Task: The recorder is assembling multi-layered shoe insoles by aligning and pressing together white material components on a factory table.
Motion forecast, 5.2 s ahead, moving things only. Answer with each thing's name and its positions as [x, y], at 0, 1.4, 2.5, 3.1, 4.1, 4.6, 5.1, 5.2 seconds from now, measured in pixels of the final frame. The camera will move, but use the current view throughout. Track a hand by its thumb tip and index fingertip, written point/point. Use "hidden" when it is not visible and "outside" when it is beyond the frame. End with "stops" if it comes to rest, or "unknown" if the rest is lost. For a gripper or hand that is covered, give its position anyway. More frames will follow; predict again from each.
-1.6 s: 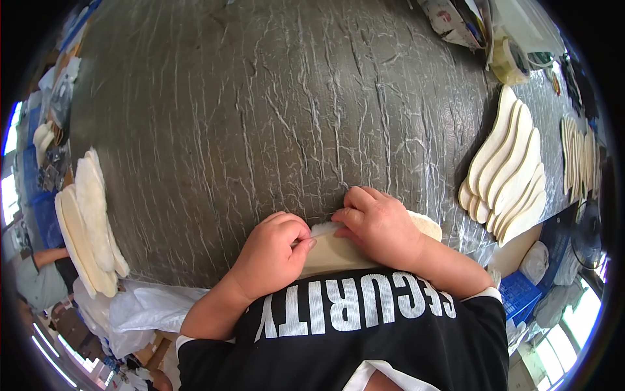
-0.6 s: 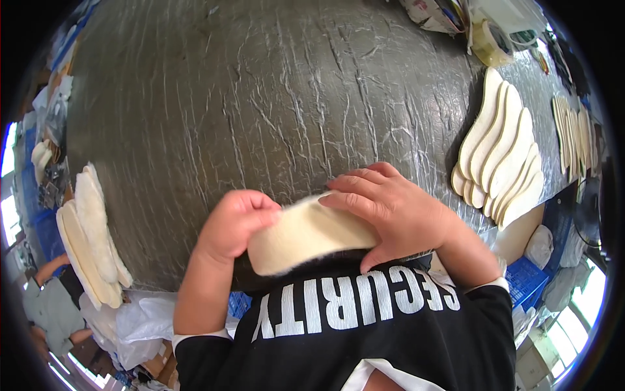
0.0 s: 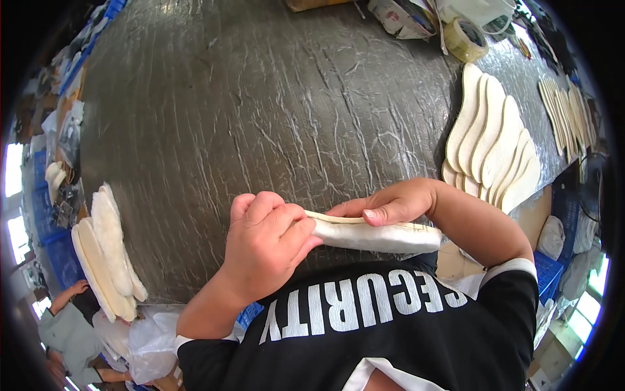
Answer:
fleece-lined insole with cream backing: [347, 233] [335, 254] [330, 253] [329, 252] [311, 253] [313, 252] [318, 236] [318, 222]
left hand: [311, 245]/[307, 228] [319, 253]/[318, 245] [311, 245]/[308, 244] [307, 242]/[303, 241] [278, 263]/[276, 234] [275, 262]/[271, 230] [261, 235]/[260, 223] [260, 228]/[251, 213]
right hand: [366, 220]/[324, 222] [329, 237]/[334, 241] [343, 266]/[339, 232] [334, 242]/[345, 232] [344, 249]/[346, 240] [343, 239]/[344, 230] [349, 209]/[350, 202] [347, 213]/[343, 191]

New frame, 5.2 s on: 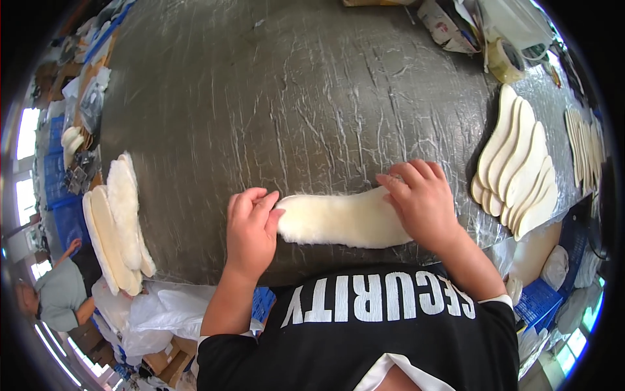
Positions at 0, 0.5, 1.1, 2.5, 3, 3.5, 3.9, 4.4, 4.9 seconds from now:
fleece-lined insole with cream backing: [350, 219] [345, 231] [304, 210] hidden hidden hidden hidden hidden hidden
cardboard sheet with white insoles: hidden hidden hidden [429, 384] [421, 375] [416, 360] [412, 350] [419, 374] [424, 367]
white fleece insole layer: hidden hidden hidden [420, 371] [413, 357] [385, 354] [363, 344] [370, 369] [372, 362]
left hand: [290, 217]/[282, 200] [347, 240]/[341, 176] [265, 222]/[261, 213] [409, 168]/[426, 162] [455, 146]/[462, 153] [483, 237]/[488, 238] [458, 289]/[447, 285] [457, 282]/[456, 284] [454, 279]/[454, 277]
right hand: [379, 214]/[378, 191] [373, 258]/[372, 182] [431, 204]/[447, 171] [436, 322]/[435, 317] [368, 368]/[374, 363] [337, 377]/[343, 374] [321, 370]/[324, 365] [306, 385]/[300, 385] [386, 390]/[390, 387]

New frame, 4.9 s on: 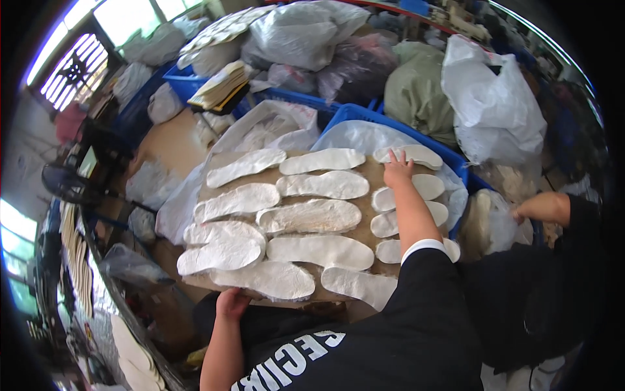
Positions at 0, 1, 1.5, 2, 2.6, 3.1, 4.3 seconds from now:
cardboard sheet with white insoles: [317, 223] [322, 225] [336, 229] [308, 226] [276, 262] outside outside
white fleece insole layer: [359, 285] [363, 287] [364, 291] [375, 279] [389, 263] [249, 359] outside
white fleece insole layer: [409, 154] [394, 164] [400, 165] [390, 181] [384, 188] [78, 319] outside
left hand: [239, 285]/[240, 274] [235, 284]/[235, 272] [225, 279]/[227, 268] [238, 278]/[235, 265] [254, 350]/[238, 337] outside outside
right hand: [391, 174]/[387, 167] [377, 181]/[374, 170] [463, 233]/[465, 237] [466, 243]/[457, 249] [442, 183]/[432, 183] [226, 177]/[218, 179] outside

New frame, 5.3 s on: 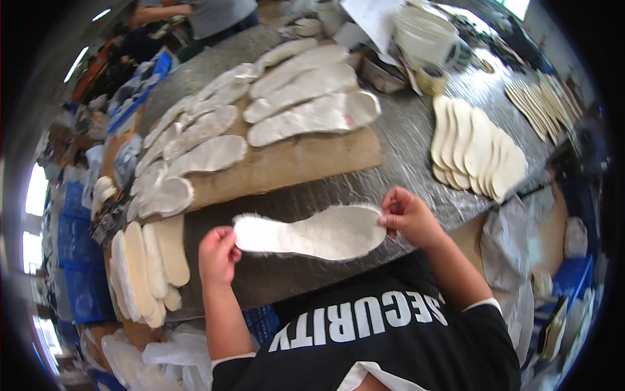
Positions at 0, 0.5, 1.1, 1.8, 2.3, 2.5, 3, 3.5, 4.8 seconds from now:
white fleece insole layer: [311, 235] [337, 240] [368, 210] stops
cream felt insole layer: hidden hidden [513, 173] [527, 168] [376, 216] [363, 242] [349, 239] [345, 239] [353, 241]
left hand: [232, 230]/[233, 229] [269, 268]/[271, 268] [454, 219]/[466, 208] [500, 156]/[501, 177] [362, 279]/[352, 224] [335, 298]/[326, 247] [329, 275]/[317, 230] [330, 274]/[318, 227] [329, 275]/[329, 228]
right hand: [375, 219]/[381, 211] [429, 194]/[431, 206] [488, 196]/[495, 185] [515, 215]/[516, 208] [438, 237]/[420, 220] [403, 232]/[394, 213] [402, 247]/[396, 227] [402, 248]/[391, 230] [401, 254]/[403, 220]

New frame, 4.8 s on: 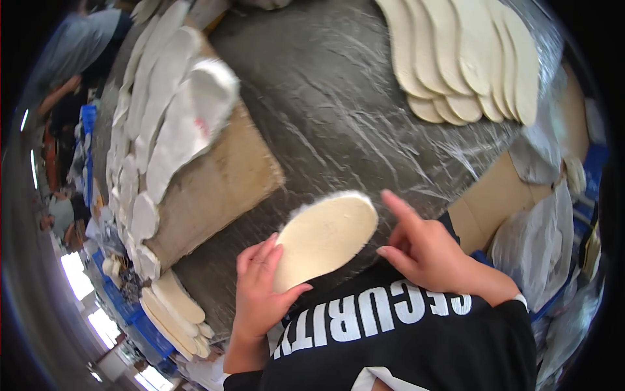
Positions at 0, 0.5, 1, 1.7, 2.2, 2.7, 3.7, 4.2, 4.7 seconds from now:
white fleece insole layer: [322, 198] [322, 198] [289, 245] [289, 241] [263, 249] [269, 258] [258, 262] [266, 256] [269, 255]
cream felt insole layer: [320, 241] [312, 255] [303, 264] [301, 257] [297, 245] [290, 252] [292, 247] stops
left hand: [306, 289]/[279, 248] [313, 304]/[285, 252] [270, 293]/[260, 279] [272, 280]/[258, 275] [232, 264]/[236, 261] [272, 256]/[282, 257] [260, 259]/[264, 254] [272, 257]/[277, 256] [274, 253]/[280, 253]
right hand: [383, 255]/[377, 198] [364, 273]/[305, 227] [378, 264]/[321, 221] [366, 263]/[314, 218] [308, 270]/[265, 262] [312, 269]/[263, 255] [312, 264]/[266, 252] stops

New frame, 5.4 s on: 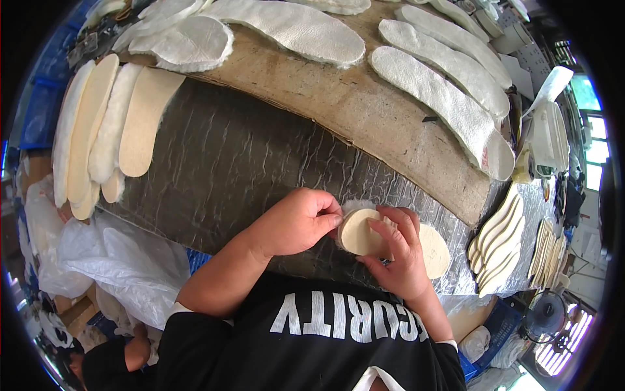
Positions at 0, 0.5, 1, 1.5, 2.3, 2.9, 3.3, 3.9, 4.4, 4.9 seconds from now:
white fleece insole layer: [348, 209] [351, 208] [355, 207] [365, 202] [375, 278] [379, 283] [379, 283] [373, 275] [363, 243] [373, 244]
cream felt insole layer: [387, 239] [387, 240] [386, 241] [374, 230] [368, 266] [370, 272] [370, 272] [364, 262] [348, 256] [356, 248]
left hand: [337, 220]/[337, 225] [339, 220]/[338, 226] [342, 225]/[339, 227] [318, 206]/[314, 201] [333, 256]/[339, 239] [348, 269]/[358, 252] [357, 277]/[365, 263] [354, 263]/[355, 257] [352, 214]/[353, 219] [332, 256]/[346, 238]
right hand: [362, 257]/[369, 223] [360, 259]/[368, 223] [355, 259]/[363, 225] [372, 262]/[372, 200] [377, 308]/[331, 243] [376, 314]/[327, 255] [384, 305]/[327, 256] [364, 276]/[387, 270] [377, 273]/[378, 219] [381, 264]/[367, 226]

